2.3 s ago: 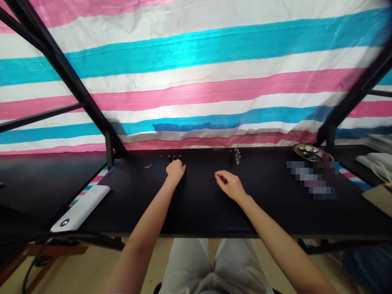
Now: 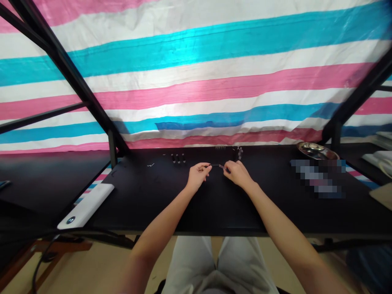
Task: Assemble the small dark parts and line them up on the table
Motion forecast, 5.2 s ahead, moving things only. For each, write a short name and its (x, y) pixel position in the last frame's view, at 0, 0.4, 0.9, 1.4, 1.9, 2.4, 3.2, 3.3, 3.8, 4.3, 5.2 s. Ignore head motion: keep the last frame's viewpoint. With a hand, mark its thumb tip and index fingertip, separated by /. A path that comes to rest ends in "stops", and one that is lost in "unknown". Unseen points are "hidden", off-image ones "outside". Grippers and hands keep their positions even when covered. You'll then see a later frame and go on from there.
small dark tube with silver tip: (221, 166) (216, 168) (212, 168) (197, 161) (192, 157) stops
small dark tube with silver tip: hidden hidden hidden hidden hidden hidden (240, 159) (240, 159) (240, 156) (240, 157) (227, 161)
thin dark pin with silver head: (214, 165) (211, 167) (209, 164) hidden hidden hidden (192, 162) stops
thin dark pin with silver head: hidden hidden hidden hidden hidden hidden hidden hidden hidden (233, 157) (213, 163)
left hand: (212, 166)/(210, 166) (213, 170)/(212, 167) (215, 170)/(213, 170) (201, 164)/(200, 168) (195, 161)/(192, 162) (195, 161)/(191, 161) (207, 168)/(204, 168) (215, 169)/(213, 169) (231, 161)/(235, 150) (232, 158)/(233, 156) (212, 165)/(209, 164)
right hand: (226, 169)/(226, 171) (220, 170)/(218, 170) (217, 172)/(215, 171) (218, 171)/(215, 169) (218, 172)/(215, 170) (220, 171)/(217, 170) (240, 162)/(243, 161) (239, 161)/(243, 160) (237, 158)/(241, 157) (238, 158)/(240, 158) (229, 165)/(230, 165)

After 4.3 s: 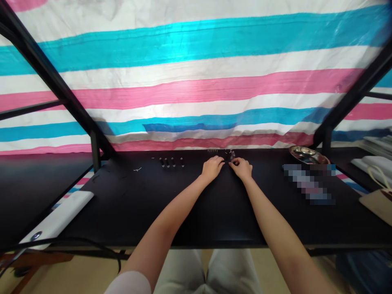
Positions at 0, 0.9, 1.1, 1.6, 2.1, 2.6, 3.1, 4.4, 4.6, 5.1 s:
small dark tube with silver tip: (232, 162) (218, 166) (213, 169) (214, 171) (210, 170) (209, 171) (208, 172) (191, 161) (193, 161) (197, 161)
thin dark pin with silver head: (224, 162) (203, 169) (205, 169) (206, 172) (204, 172) (205, 172) (204, 172) hidden hidden hidden
left hand: (224, 163)/(224, 161) (201, 171)/(199, 170) (202, 172)/(200, 170) (204, 174)/(202, 172) (204, 175)/(202, 172) (204, 175)/(203, 173) (205, 176)/(204, 173) (192, 167)/(190, 167) (192, 167)/(190, 166) (194, 167)/(196, 160)
right hand: (230, 163)/(233, 162) (221, 171)/(221, 171) (216, 172)/(217, 173) (218, 172)/(219, 174) (214, 172)/(212, 171) (213, 173)/(210, 171) (213, 174)/(209, 170) (214, 174)/(210, 173) (219, 174)/(217, 174) (229, 171)/(228, 172)

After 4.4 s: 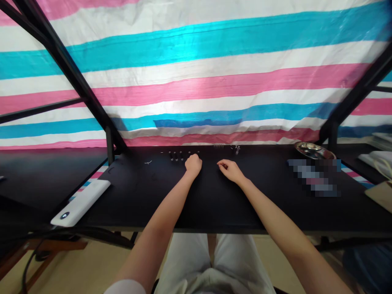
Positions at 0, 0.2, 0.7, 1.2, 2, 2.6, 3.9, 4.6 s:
left hand: (199, 160)/(197, 160) (199, 160)/(198, 159) (201, 160)/(203, 153) (200, 159)/(200, 159) (199, 159)/(197, 160) (199, 160)/(197, 160) (227, 160)/(227, 160) (230, 157)/(234, 146)
right hand: (220, 166)/(217, 165) (225, 166)/(223, 166) (234, 164)/(234, 165) (234, 164)/(234, 165) (234, 164)/(233, 165) (234, 164)/(234, 165) (236, 156)/(239, 154) (234, 153)/(238, 152)

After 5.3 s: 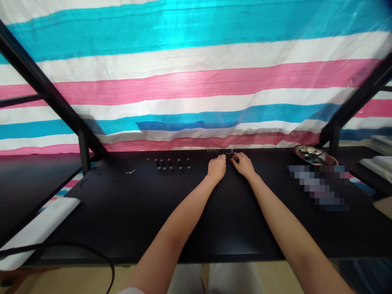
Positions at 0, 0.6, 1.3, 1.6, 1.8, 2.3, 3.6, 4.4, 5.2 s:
small dark tube with silver tip: (233, 158) (234, 158) (236, 160) (231, 160) (221, 164) (216, 167) (210, 173) (211, 172) (198, 163)
thin dark pin with silver head: hidden (230, 160) (209, 176) (201, 173) (204, 172) (207, 171) (204, 179) hidden (197, 170)
left hand: (225, 162)/(225, 161) (228, 167)/(228, 166) (209, 177)/(211, 175) (202, 174)/(202, 171) (202, 172)/(202, 170) (203, 171)/(202, 169) (210, 177)/(209, 174) (202, 175)/(204, 172) (200, 178)/(198, 184)
right hand: (232, 159)/(233, 160) (233, 160)/(233, 161) (235, 162)/(236, 164) (232, 164)/(231, 163) (225, 167)/(222, 164) (221, 169)/(217, 165) (214, 174)/(209, 168) (212, 171)/(210, 170) (199, 165)/(201, 167)

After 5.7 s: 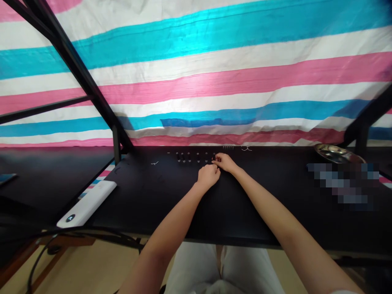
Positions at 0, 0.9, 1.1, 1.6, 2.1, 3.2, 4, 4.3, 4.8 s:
left hand: (218, 170)/(216, 175) (239, 187)/(238, 178) (239, 187)/(239, 177) (238, 186)/(239, 177) (238, 186)/(239, 176) (238, 186)/(239, 176) (233, 180)/(235, 180) (223, 169)/(223, 175) (213, 160)/(215, 164)
right hand: (213, 162)/(217, 163) (234, 162)/(229, 161) (247, 162)/(242, 160) (292, 163)/(303, 157) (278, 162)/(284, 153) (260, 164)/(259, 159) (257, 164)/(255, 161) (240, 167)/(237, 161) (214, 161)/(213, 157)

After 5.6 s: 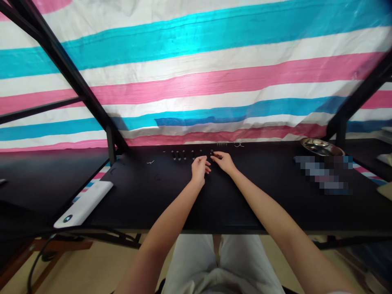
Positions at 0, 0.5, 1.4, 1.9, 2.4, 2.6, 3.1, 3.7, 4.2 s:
small dark tube with silver tip: (212, 154) (216, 158) (227, 151) (218, 157) (217, 158) (218, 159) (221, 161) (238, 146) (236, 144)
thin dark pin with silver head: (209, 158) (212, 158) (217, 158) (215, 159) (215, 162) (215, 163) (216, 165) hidden hidden
left hand: (207, 157)/(207, 158) (213, 157)/(213, 157) (215, 159)/(213, 157) (217, 158)/(215, 158) (218, 159)/(217, 160) (218, 159)/(217, 161) (218, 162)/(216, 164) (220, 163)/(219, 166) (224, 168)/(224, 171)
right hand: (212, 157)/(210, 155) (219, 160)/(214, 155) (234, 149)/(231, 150) (222, 158)/(220, 158) (219, 164)/(220, 167) (219, 164)/(220, 167) (218, 167)/(222, 170) (236, 146)/(238, 149) (235, 146)/(236, 149)

